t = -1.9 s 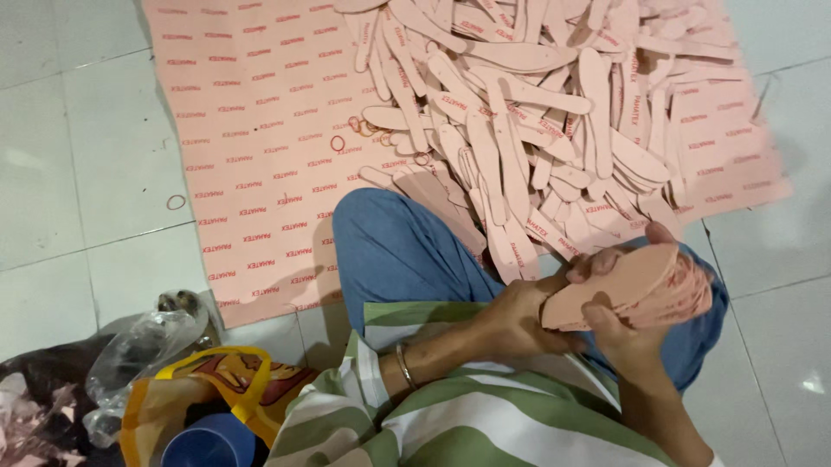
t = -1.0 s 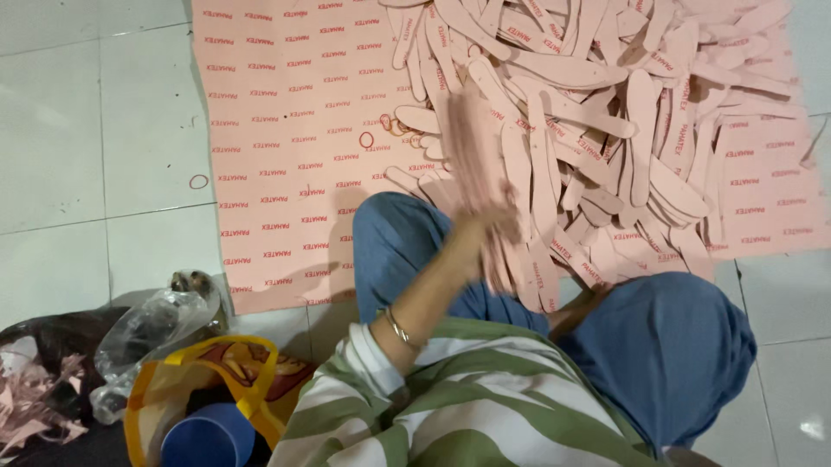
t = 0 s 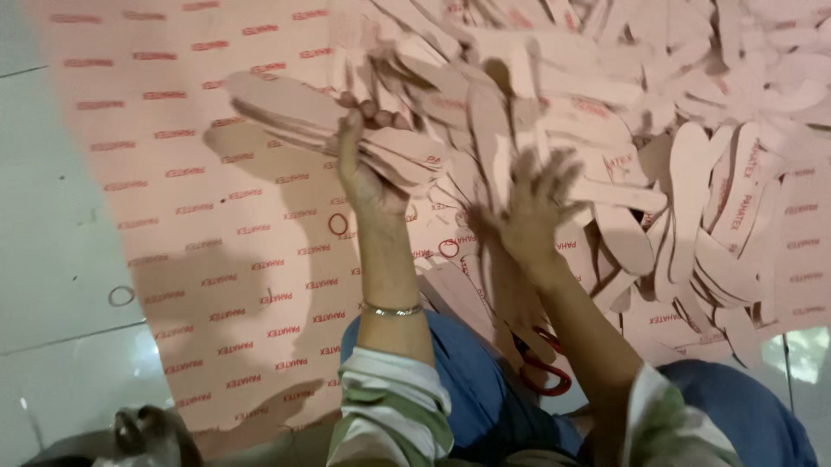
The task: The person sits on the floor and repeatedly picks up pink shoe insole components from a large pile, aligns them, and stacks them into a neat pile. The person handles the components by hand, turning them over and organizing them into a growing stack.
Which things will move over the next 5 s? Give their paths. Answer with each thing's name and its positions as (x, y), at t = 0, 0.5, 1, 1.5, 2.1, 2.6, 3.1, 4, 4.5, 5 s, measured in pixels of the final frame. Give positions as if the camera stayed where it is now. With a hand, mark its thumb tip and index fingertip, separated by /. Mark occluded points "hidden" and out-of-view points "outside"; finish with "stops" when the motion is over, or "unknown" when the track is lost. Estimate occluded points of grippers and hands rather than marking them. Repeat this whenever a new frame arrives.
stack of pink insoles: (338, 130) (319, 164) (323, 160) (325, 160) (321, 160) (317, 161) (314, 160) (319, 159) (316, 159) (311, 165)
left hand: (352, 97)/(346, 85) (342, 154)/(335, 141) (351, 157)/(342, 144) (353, 156)/(344, 141) (349, 156)/(341, 141) (343, 157)/(334, 143) (341, 158)/(332, 143) (345, 156)/(335, 144) (344, 158)/(334, 144) (337, 161)/(327, 145)
right hand: (453, 190)/(530, 117) (375, 216)/(392, 149) (449, 224)/(490, 186) (542, 161)/(595, 98) (533, 149)/(563, 107) (509, 150)/(513, 151) (575, 152)/(573, 133) (645, 141)/(642, 139) (692, 143)/(710, 116) (702, 134)/(716, 102)

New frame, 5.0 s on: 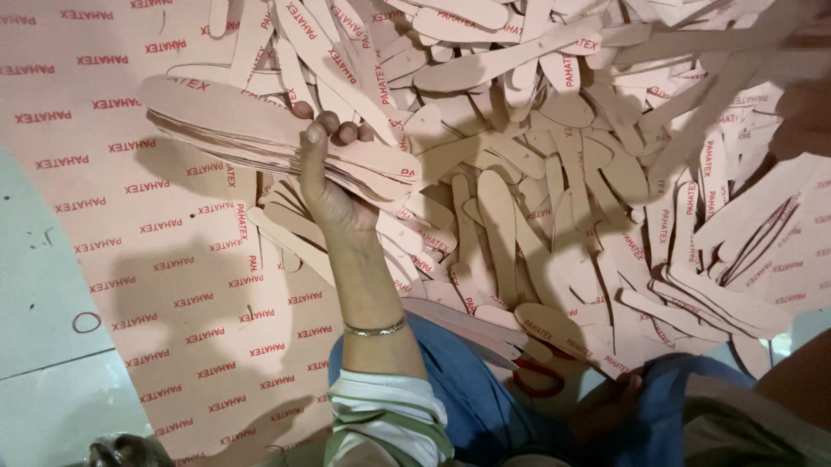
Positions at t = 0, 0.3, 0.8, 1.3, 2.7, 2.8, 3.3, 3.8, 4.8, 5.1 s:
stack of pink insoles: (282, 137) (277, 136) (281, 132) (283, 134) (284, 131) (283, 130) (371, 130) (445, 135) (465, 138) (458, 132)
red rubber band: hidden hidden hidden hidden hidden hidden hidden hidden (320, 214) (339, 295)
left hand: (315, 131)/(301, 112) (312, 130)/(299, 111) (317, 130)/(303, 110) (320, 127)/(306, 110) (324, 125)/(310, 106) (324, 125)/(310, 107) (399, 115)/(413, 115) (481, 122)/(500, 115) (505, 129)/(524, 144) (509, 146)/(514, 136)
right hand: (800, 74)/(818, 31) (715, 143)/(741, 98) (593, 268)/(587, 253) (603, 170)/(603, 151) (580, 153)/(599, 114) (537, 174)/(585, 123) (503, 163)/(524, 120) (307, 274)/(247, 247) (307, 251)/(305, 245) (311, 314)/(338, 301)

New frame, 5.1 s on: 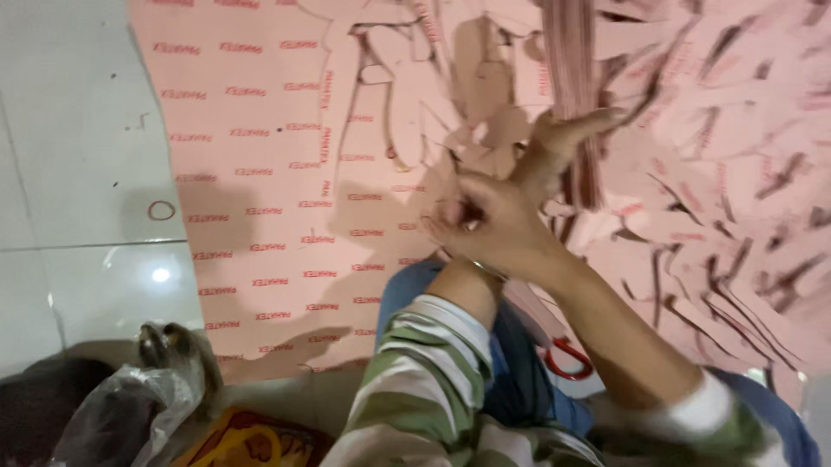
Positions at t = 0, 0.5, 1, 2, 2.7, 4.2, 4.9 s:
stack of pink insoles: (571, 91) (713, 423) outside outside outside outside (648, 459)
left hand: (625, 111)/(626, 106) outside/(723, 456) outside outside outside outside outside/(642, 464)
right hand: (418, 223)/(444, 217) (762, 465)/(739, 414) outside outside outside outside outside

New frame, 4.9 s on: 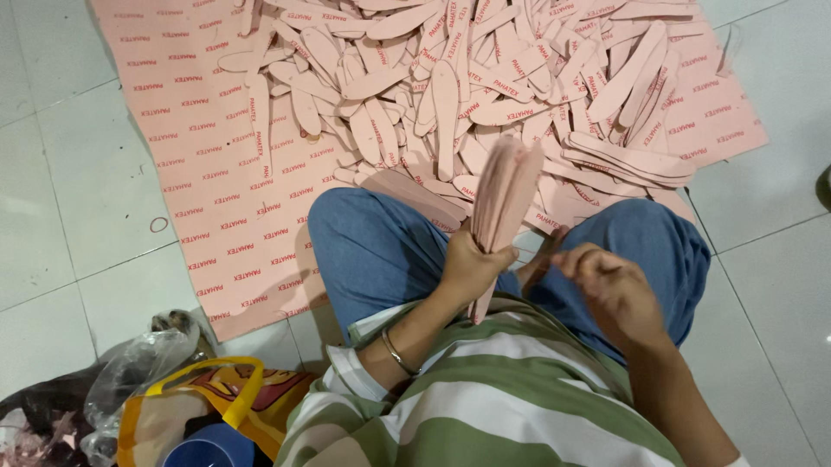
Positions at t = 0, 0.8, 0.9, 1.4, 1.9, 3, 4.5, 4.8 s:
stack of pink insoles: (500, 221) (565, 285) (562, 286) (553, 282) (562, 278) (604, 293) (617, 262) (601, 257)
red rubber band: hidden hidden hidden hidden hidden hidden (598, 276) (573, 277)
left hand: (513, 251)/(503, 231) (545, 338)/(562, 299) (538, 337)/(549, 296) (525, 336)/(549, 331) (539, 330)/(561, 290) (545, 316)/(569, 275) (565, 347)/(565, 320) (559, 345)/(569, 328)
right hand: (588, 277)/(581, 277) (610, 289)/(590, 222) (607, 299)/(575, 224) (586, 292)/(563, 236) (585, 291)/(567, 239) (672, 290)/(642, 253) (626, 251)/(629, 214) (590, 274)/(576, 235)

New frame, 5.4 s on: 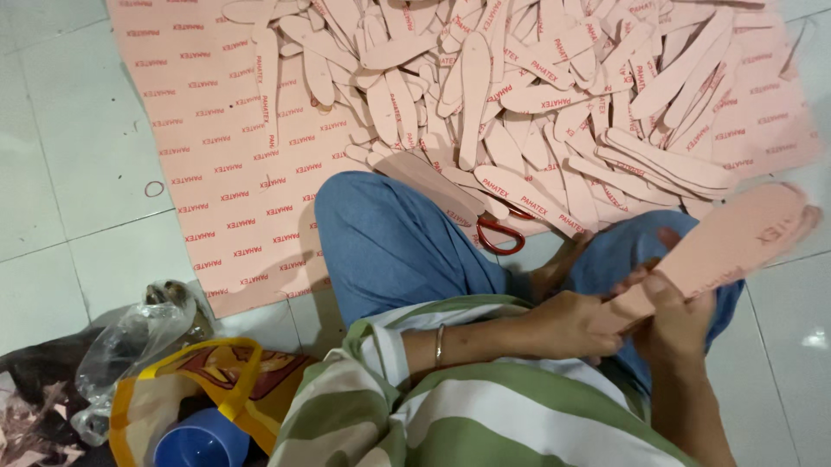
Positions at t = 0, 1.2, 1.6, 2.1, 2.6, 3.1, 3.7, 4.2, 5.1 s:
pink insole: hidden hidden hidden (425, 42) outside (447, 4) (436, 15) (434, 7) (434, 7)
pink insole: hidden (518, 144) (518, 144) (515, 142) (586, 51) (510, 74) (510, 130) (525, 97) (446, 67)
left hand: (624, 345)/(614, 335) (439, 31)/(431, 12) (425, 71)/(426, 31) (443, 58)/(433, 32) outside outside (441, 4)/(458, 10) (520, 88)/(516, 88) (442, 36)/(441, 16)
right hand: (651, 273)/(666, 236) (508, 115)/(533, 90) (518, 123)/(536, 104) (521, 123)/(533, 126) (610, 85)/(620, 62) (535, 96)/(532, 78) (562, 97)/(545, 87) (534, 71)/(530, 54) (552, 66)/(548, 62)

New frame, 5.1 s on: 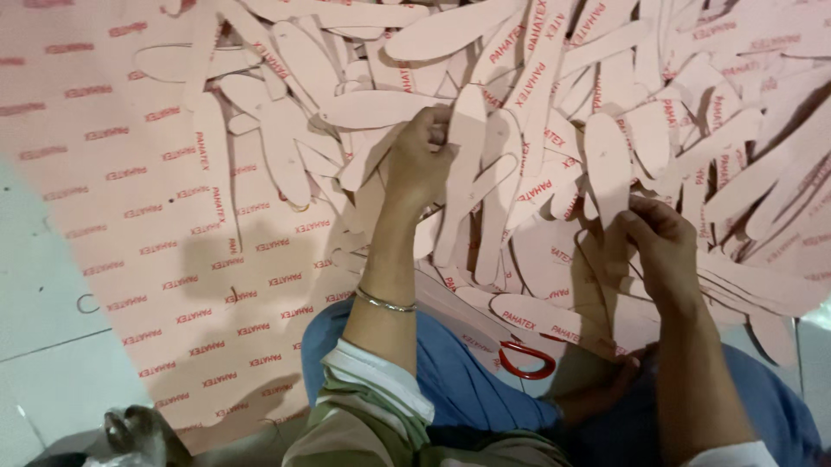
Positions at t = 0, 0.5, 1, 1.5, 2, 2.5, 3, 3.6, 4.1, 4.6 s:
pink insole: (461, 169) (460, 169) (434, 165) (422, 174) (409, 183) (409, 183) (409, 183) hidden hidden hidden
pink insole: (610, 192) (604, 192) (607, 190) (635, 185) (573, 204) (562, 202) (565, 201) (411, 139) (365, 139) (399, 136)
pink insole: (497, 195) (497, 195) (497, 195) (492, 186) (531, 190) (529, 191) (557, 201) (406, 142) (355, 143) (391, 139)
pink insole with red lettering: (535, 75) (535, 75) (535, 75) (535, 75) (535, 75) (535, 75) (535, 75) (535, 75) (535, 75) (609, 52)
left hand: (459, 141)/(456, 111) (446, 145)/(459, 113) (483, 134)/(476, 87) (492, 110)/(481, 101) (514, 127)/(510, 113) (520, 140)/(525, 120) (553, 148)/(562, 125) (389, 79)/(441, 85) (340, 69)/(389, 72) (439, 88)/(451, 89)
right hand: (617, 196)/(611, 183) (611, 199)/(608, 188) (613, 198)/(612, 187) (625, 200)/(627, 186) (577, 234)/(574, 220) (570, 233)/(567, 213) (579, 224)/(574, 211) outside/(395, 437) (454, 83)/(491, 23) (608, 51)/(608, 68)

